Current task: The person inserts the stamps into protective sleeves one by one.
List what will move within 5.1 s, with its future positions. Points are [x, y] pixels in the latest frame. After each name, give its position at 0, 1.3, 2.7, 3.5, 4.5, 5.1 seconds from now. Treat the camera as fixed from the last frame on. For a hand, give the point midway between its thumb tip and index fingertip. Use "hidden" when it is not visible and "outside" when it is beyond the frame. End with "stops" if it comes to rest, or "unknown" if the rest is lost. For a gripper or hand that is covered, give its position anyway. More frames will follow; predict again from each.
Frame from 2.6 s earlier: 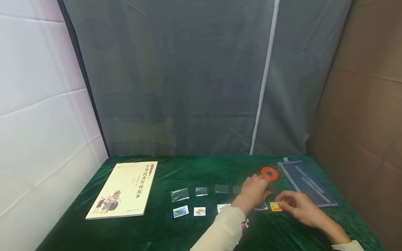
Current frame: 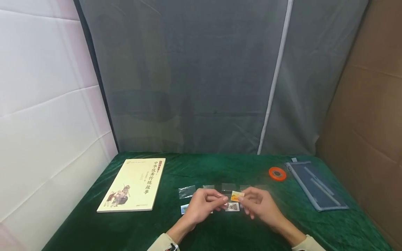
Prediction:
yellow-orange stamp: hidden [238, 200] [236, 203] [234, 205] stops

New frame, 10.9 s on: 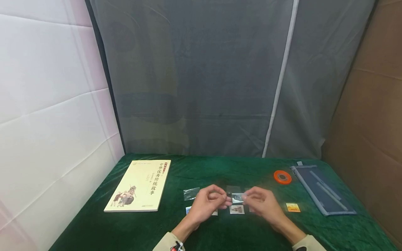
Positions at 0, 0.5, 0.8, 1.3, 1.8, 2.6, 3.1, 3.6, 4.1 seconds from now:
blue-grey stamp: hidden [239, 196] [239, 195] [237, 198] [236, 201] [236, 201] [235, 200] [234, 202] [234, 204]
clear plastic sleeve: hidden [223, 197] [223, 197] [223, 197] [225, 199] [227, 200] [229, 200] [232, 202] [233, 204]

